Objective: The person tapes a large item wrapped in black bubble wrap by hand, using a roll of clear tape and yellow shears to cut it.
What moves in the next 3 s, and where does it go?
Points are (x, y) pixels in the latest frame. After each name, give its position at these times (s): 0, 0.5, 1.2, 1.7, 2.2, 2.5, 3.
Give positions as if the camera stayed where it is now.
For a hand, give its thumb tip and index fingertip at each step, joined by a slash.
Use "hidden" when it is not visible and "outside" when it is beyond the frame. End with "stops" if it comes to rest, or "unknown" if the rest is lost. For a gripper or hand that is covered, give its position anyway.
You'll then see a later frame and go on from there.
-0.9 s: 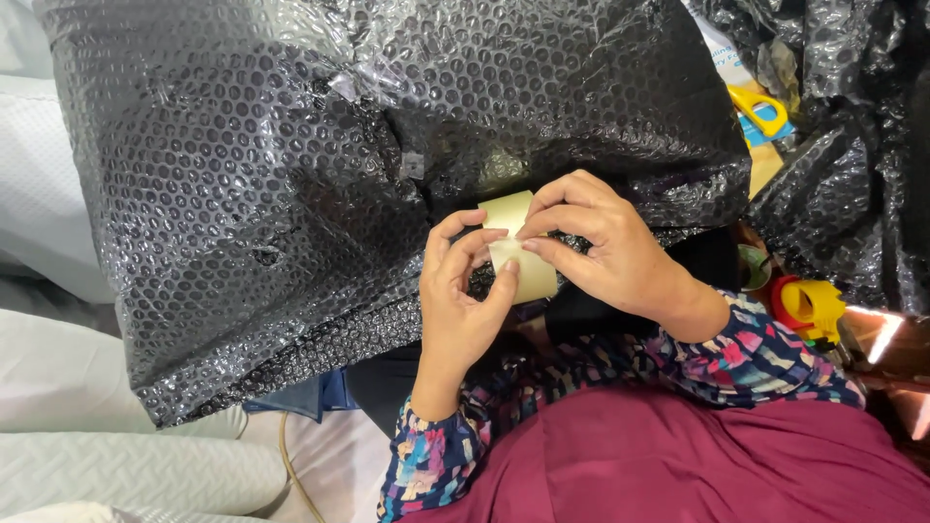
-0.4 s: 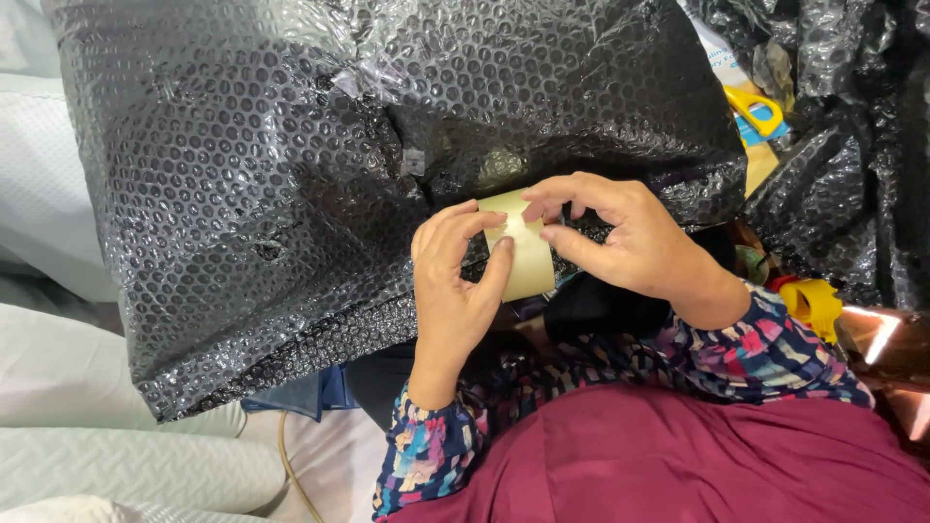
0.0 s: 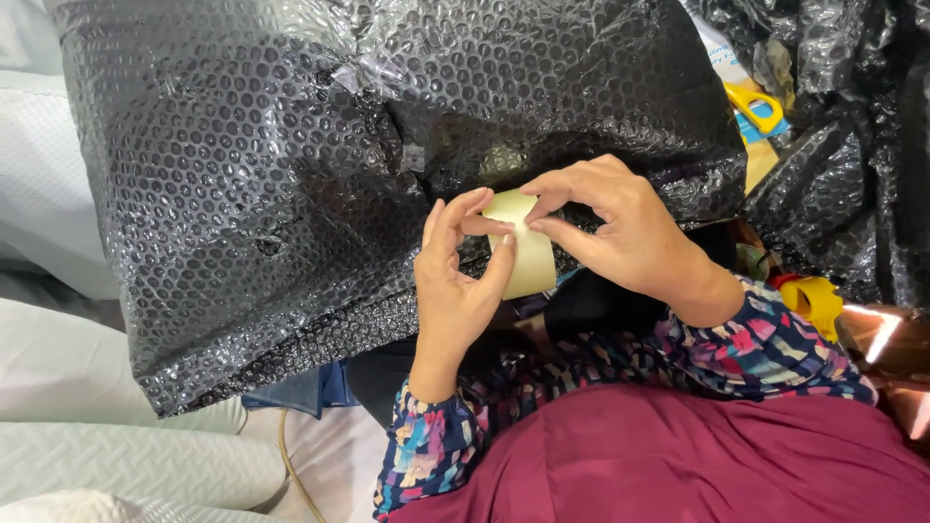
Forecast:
left hand: (509, 240)/(488, 193) (509, 239)/(483, 206) (512, 241)/(483, 215) (523, 256)/(477, 214) (524, 260)/(497, 251) (528, 258)/(514, 242) (525, 263)/(514, 241)
right hand: (530, 220)/(522, 202) (534, 223)/(526, 202) (522, 240)/(520, 192) (523, 228)/(519, 184) (523, 225)/(517, 166) (526, 218)/(512, 154) (541, 242)/(537, 239)

